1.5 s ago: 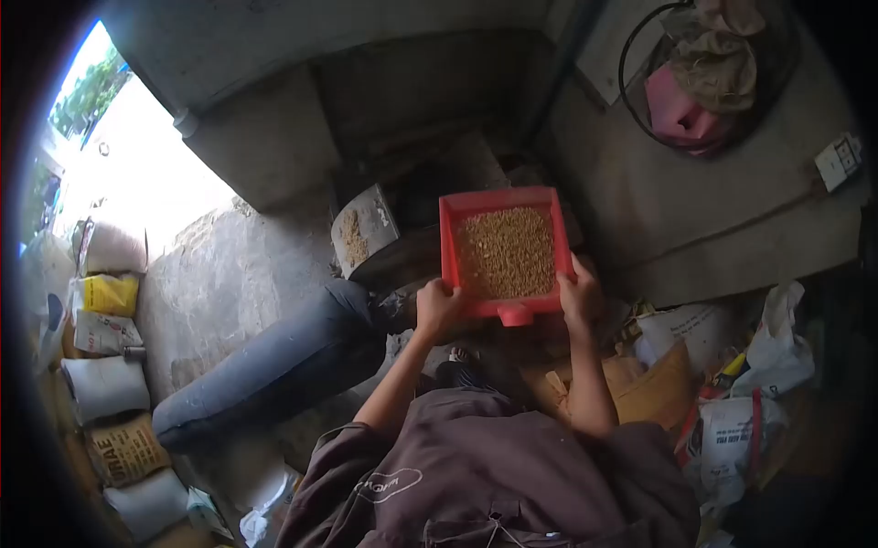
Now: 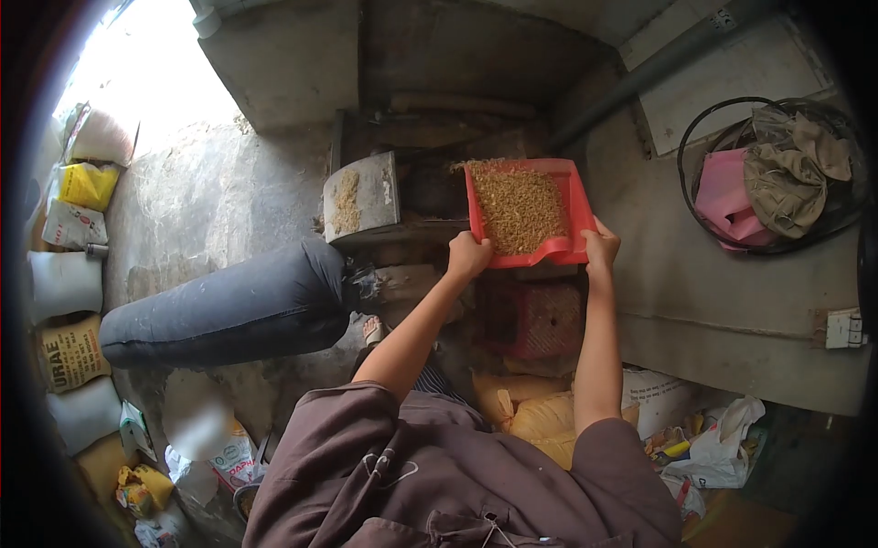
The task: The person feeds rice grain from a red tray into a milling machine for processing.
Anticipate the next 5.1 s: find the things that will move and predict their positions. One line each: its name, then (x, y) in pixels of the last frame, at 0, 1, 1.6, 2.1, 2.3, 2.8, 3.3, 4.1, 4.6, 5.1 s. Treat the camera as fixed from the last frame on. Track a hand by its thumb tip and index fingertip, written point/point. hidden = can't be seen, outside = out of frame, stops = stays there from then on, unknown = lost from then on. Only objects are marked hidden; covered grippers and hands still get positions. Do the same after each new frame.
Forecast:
red plastic tray of rice grain: (528, 212) (538, 227) (542, 224) (544, 230) stops
left hand: (484, 241)/(476, 247) (492, 254)/(483, 260) (496, 249)/(488, 259) (500, 253)/(490, 273) (498, 251)/(492, 273) (502, 252)/(494, 277) (497, 249)/(491, 275) (494, 246)/(491, 271) (494, 248)/(487, 268) unknown
right hand: (583, 231)/(589, 212) (592, 252)/(598, 232) (595, 252)/(602, 231) (604, 255)/(610, 233) stops

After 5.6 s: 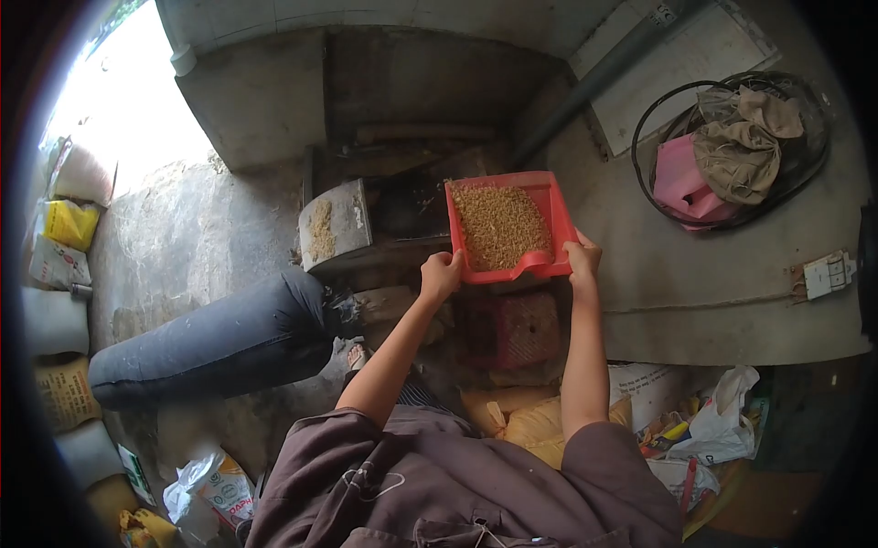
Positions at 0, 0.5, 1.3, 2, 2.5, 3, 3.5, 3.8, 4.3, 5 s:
red plastic tray of rice grain: (509, 226) (509, 228) (512, 229) (515, 230) (525, 242) (531, 245) (520, 240) (521, 233) stops
left hand: (462, 251)/(458, 269) (463, 249)/(459, 265) (464, 251)/(460, 265) (474, 255)/(462, 267) (486, 272)/(471, 275) (492, 276)/(478, 279) (481, 267)/(469, 274) (476, 256)/(467, 271) (461, 251)/(461, 261) (462, 246)/(464, 254)
right hand: (567, 246)/(572, 225) (568, 244)/(573, 222) (569, 251)/(574, 230) (571, 254)/(575, 234) (577, 271)/(582, 250) (584, 273)/(589, 252) (575, 263)/(579, 242) (574, 260)/(579, 240) stops

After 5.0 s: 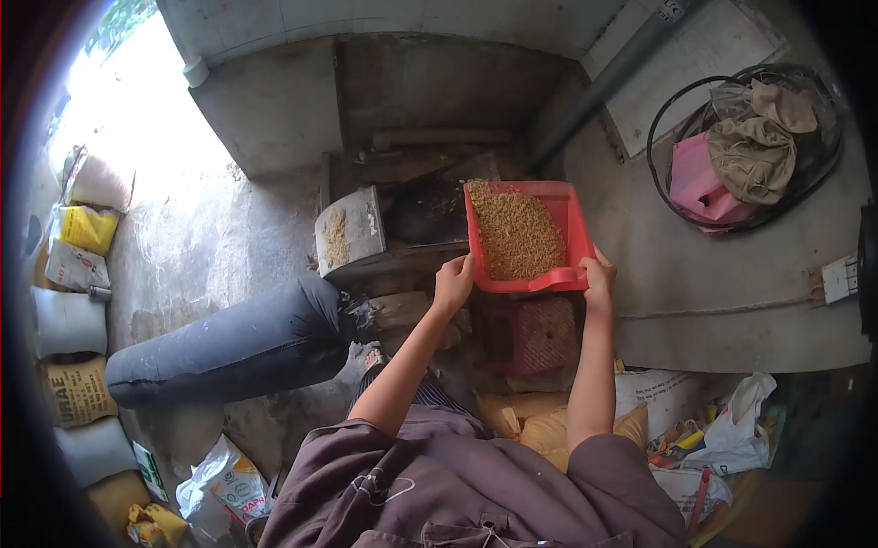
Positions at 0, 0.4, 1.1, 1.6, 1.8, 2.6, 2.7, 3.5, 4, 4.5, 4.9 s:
red plastic tray of rice grain: (525, 236) (532, 241) (523, 242) (528, 237) (527, 239) (528, 235) (529, 238) (533, 239) (545, 243) (554, 254) (553, 254)
left hand: (471, 253)/(473, 261) (490, 269)/(481, 259) (469, 259)/(468, 260) (475, 260)/(472, 260) (475, 261)/(472, 260) (477, 261)/(474, 256) (479, 261)/(475, 257) (484, 264)/(479, 258) (499, 275)/(493, 262) (506, 286)/(500, 272) (507, 288)/(500, 275)
right hand: (584, 263)/(588, 240) (588, 276)/(593, 252) (580, 265)/(585, 242) (583, 267)/(588, 243) (583, 266)/(588, 243) (583, 266)/(589, 245) (584, 268)/(589, 246) (586, 272)/(592, 250) (593, 284)/(598, 261) (601, 293)/(607, 270) (605, 289)/(611, 266)

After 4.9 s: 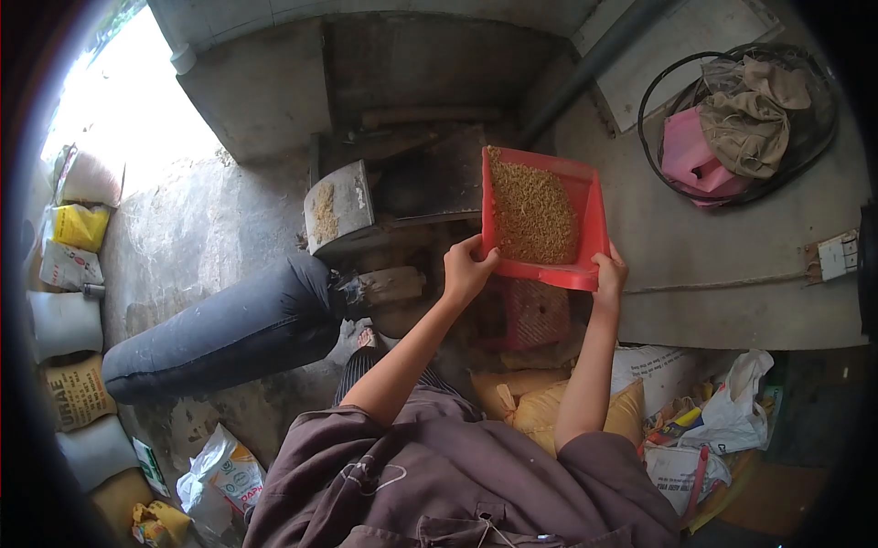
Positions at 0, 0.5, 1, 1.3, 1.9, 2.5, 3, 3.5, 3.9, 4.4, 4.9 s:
red plastic tray of rice grain: (543, 218) (527, 214) (521, 210) (520, 206) (521, 205) (515, 200) (514, 198) (511, 198) (513, 190) (519, 200) (514, 202)
left hand: (496, 251)/(489, 239) (479, 238)/(473, 236) (468, 230)/(467, 231) (470, 232)/(466, 229) (471, 230)/(467, 230) (467, 227)/(464, 224) (453, 214)/(447, 213) (449, 211)/(465, 213) (458, 209)/(459, 206) (472, 226)/(465, 212) (468, 227)/(458, 213)
right hand: (597, 255)/(603, 232) (587, 242)/(593, 218) (578, 235)/(583, 214) (578, 233)/(584, 211) (578, 231)/(583, 208) (575, 223)/(580, 201) (576, 221)/(581, 199) (577, 216)/(581, 193) (574, 224)/(578, 200) (575, 237)/(580, 215) (574, 222)/(580, 200)

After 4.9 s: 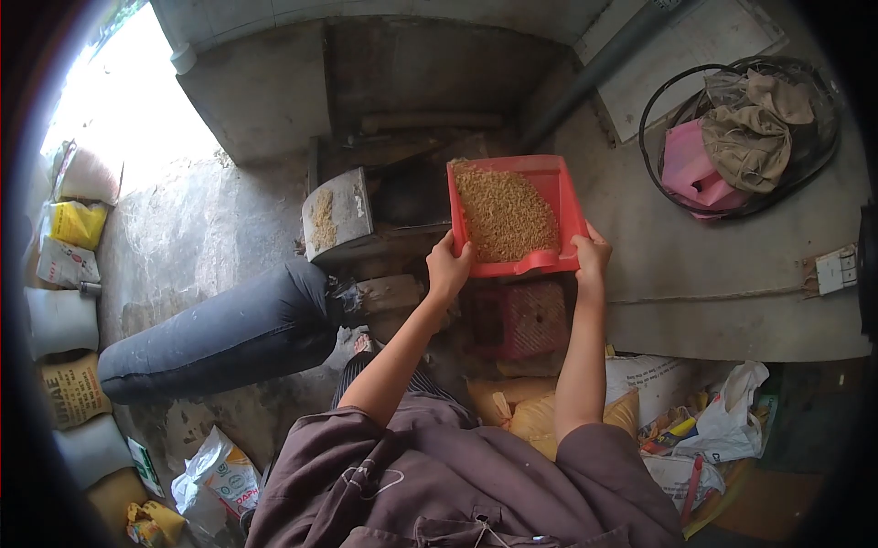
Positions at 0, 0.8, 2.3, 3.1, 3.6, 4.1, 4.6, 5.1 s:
red plastic tray of rice grain: (514, 216) (516, 215) (519, 224) (525, 230) (526, 233) (520, 230) (515, 218) (512, 215)
left hand: (468, 241)/(458, 227) (469, 242)/(462, 230) (474, 251)/(465, 232) (479, 257)/(474, 243) (481, 260)/(476, 243) (476, 261)/(470, 247) (469, 245)/(464, 236) (458, 229)/(457, 231)
right hand: (575, 238)/(581, 215) (575, 236)/(580, 213) (576, 256)/(582, 231) (583, 260)/(589, 235) (583, 263)/(589, 239) (581, 243)/(586, 229) (577, 223)/(582, 213) (572, 220)/(577, 212)

